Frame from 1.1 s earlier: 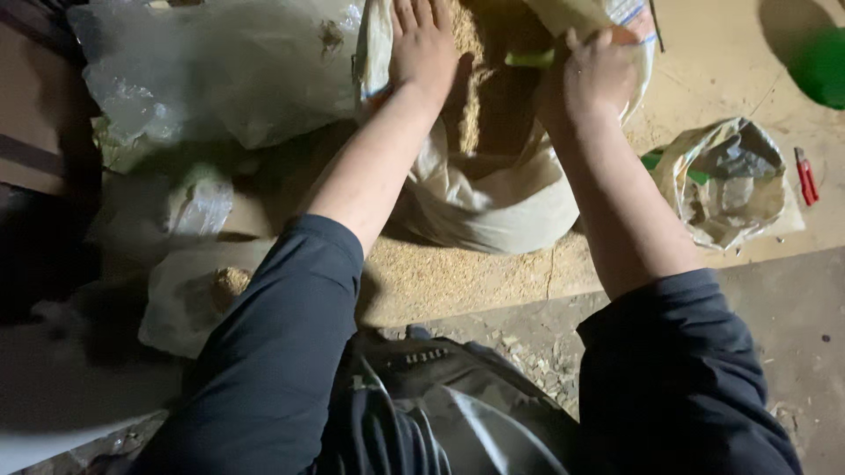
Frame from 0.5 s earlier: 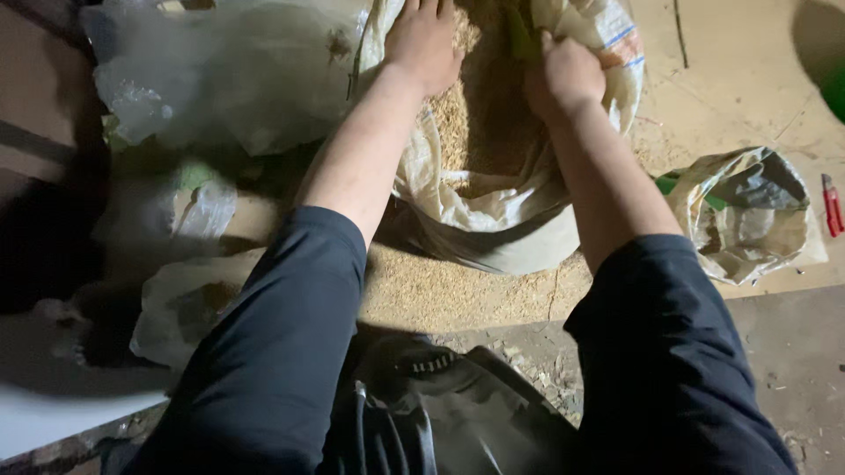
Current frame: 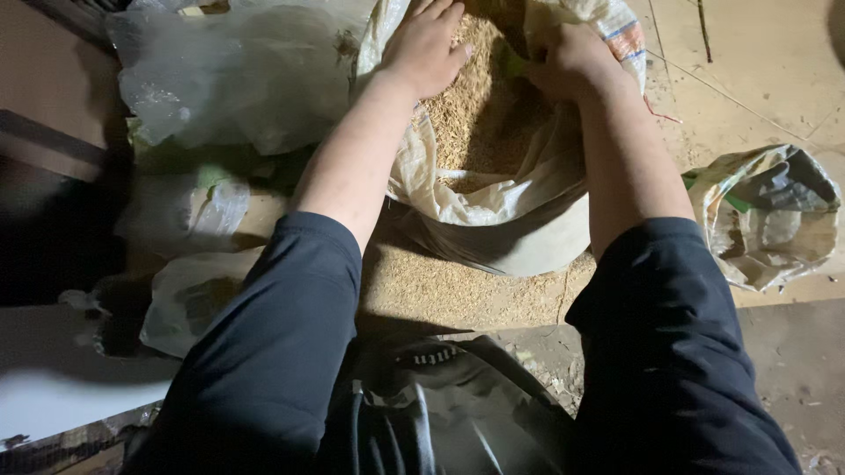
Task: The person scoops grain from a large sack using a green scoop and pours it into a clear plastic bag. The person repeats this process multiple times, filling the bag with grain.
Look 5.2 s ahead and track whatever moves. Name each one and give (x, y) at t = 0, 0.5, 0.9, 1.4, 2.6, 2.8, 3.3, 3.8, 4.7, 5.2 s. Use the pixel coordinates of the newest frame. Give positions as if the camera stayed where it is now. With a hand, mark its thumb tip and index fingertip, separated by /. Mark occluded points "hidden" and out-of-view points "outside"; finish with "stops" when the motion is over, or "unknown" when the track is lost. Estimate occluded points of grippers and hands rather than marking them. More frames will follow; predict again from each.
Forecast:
green plastic scoop: (512, 63) (516, 72) (514, 69) (510, 66) (463, 81) (413, 113) (280, 271) (269, 310) (308, 287) (431, 229)
left hand: (467, 44)/(458, 0) (504, 55)/(496, 27) (488, 28)/(487, 18) (490, 7)/outside (334, 32)/(386, 21) (290, 84)/(342, 68) (202, 252)/(248, 210) (159, 347)/(206, 293) (222, 309)/(236, 273) (281, 255)/(291, 213)
right hand: (518, 66)/(537, 51) (525, 68)/(539, 55) (533, 69)/(541, 66) (529, 81)/(529, 64) (488, 98)/(496, 82) (440, 131)/(451, 121) (305, 284)/(303, 261) (294, 321)/(302, 309) (347, 302)/(363, 305) (453, 271)/(447, 250)

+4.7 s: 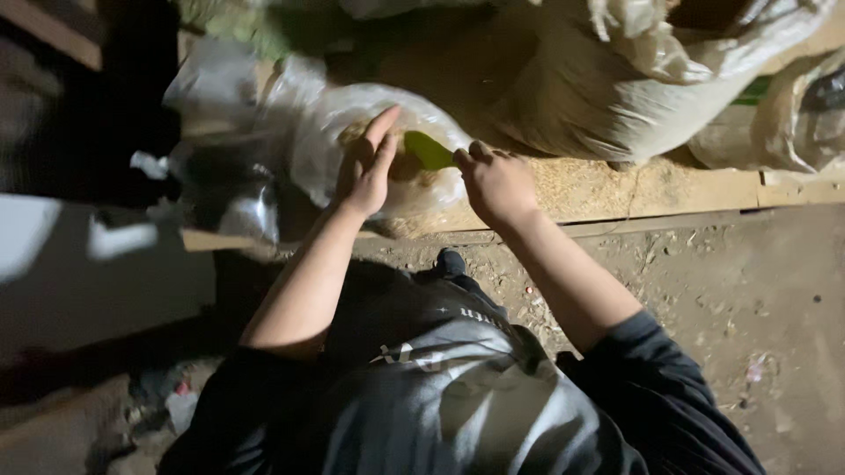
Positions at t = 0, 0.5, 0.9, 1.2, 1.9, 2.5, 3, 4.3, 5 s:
green plastic scoop: (430, 152) (710, 41) (667, 1) outside outside outside outside outside outside
left hand: (391, 134)/(394, 103) (498, 65)/(499, 25) outside outside outside outside outside outside outside
right hand: (477, 170)/(486, 179) (722, 92)/(715, 70) (697, 21)/(690, 39) outside outside outside outside outside outside

